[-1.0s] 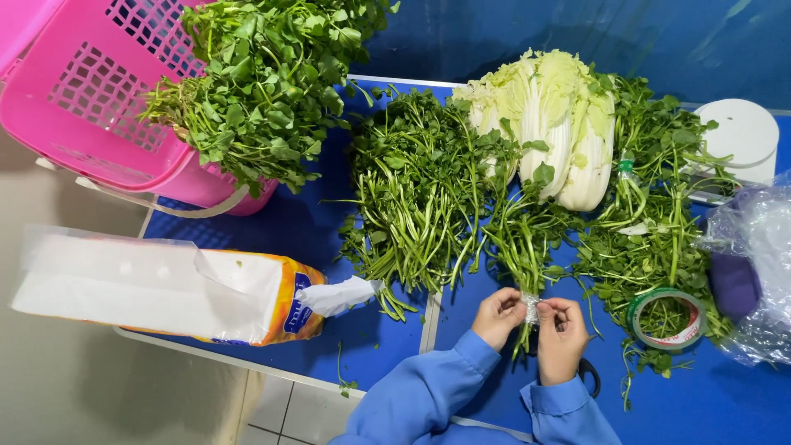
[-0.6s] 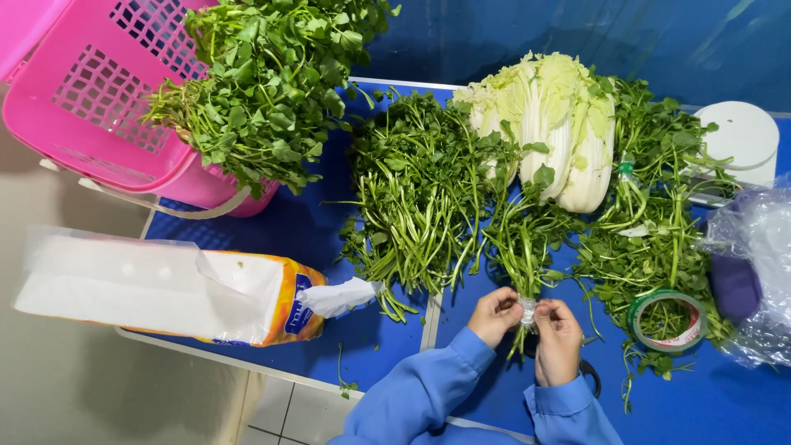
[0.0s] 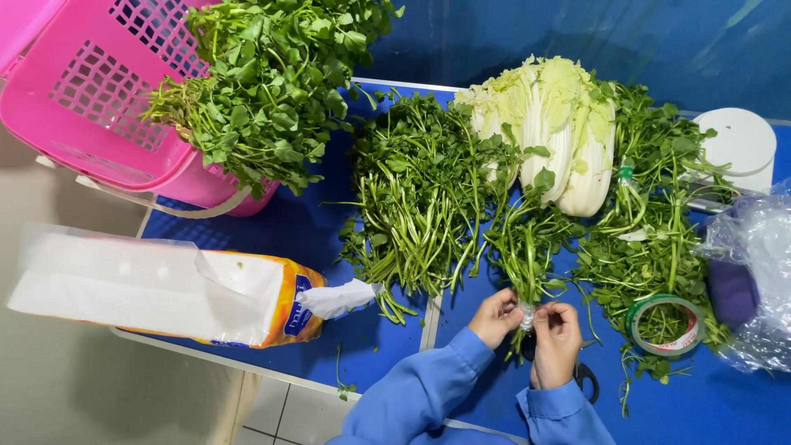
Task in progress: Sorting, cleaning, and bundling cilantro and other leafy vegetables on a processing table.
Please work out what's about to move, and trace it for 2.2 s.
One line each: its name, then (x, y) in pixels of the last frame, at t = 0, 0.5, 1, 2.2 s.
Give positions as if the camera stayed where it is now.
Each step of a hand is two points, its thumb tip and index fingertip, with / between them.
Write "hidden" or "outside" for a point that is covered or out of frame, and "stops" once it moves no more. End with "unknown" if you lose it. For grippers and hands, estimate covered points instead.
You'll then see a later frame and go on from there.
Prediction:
right hand: (542, 308)/(546, 310) (524, 320)/(534, 307) (524, 319)/(532, 302) (530, 324)/(532, 315)

